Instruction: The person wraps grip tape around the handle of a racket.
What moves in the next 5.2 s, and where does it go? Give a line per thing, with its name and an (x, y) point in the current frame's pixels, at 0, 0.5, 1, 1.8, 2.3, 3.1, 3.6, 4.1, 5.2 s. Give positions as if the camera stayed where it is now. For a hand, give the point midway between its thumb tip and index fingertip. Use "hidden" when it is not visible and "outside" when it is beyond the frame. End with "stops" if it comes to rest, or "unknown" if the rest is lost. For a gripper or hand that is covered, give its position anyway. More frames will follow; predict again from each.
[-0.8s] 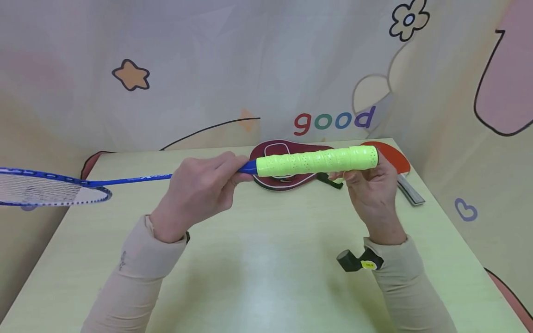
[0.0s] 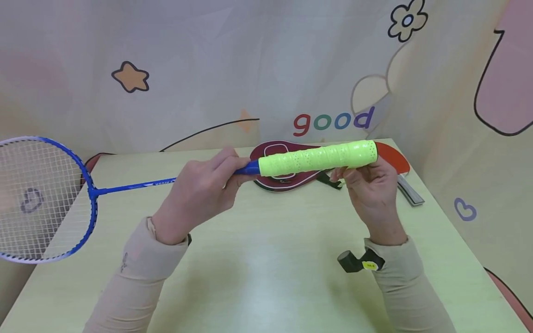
right hand: (341, 164) (344, 162) (342, 161) (340, 156) (342, 159) (341, 156) (343, 147) (344, 151) (333, 162)

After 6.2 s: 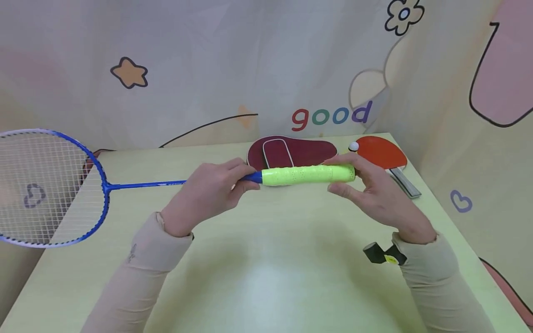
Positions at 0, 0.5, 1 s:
blue badminton racket with neon green grip: (181, 183) (211, 199) hidden
left hand: (261, 183) (278, 200) unknown
right hand: (327, 177) (335, 197) unknown

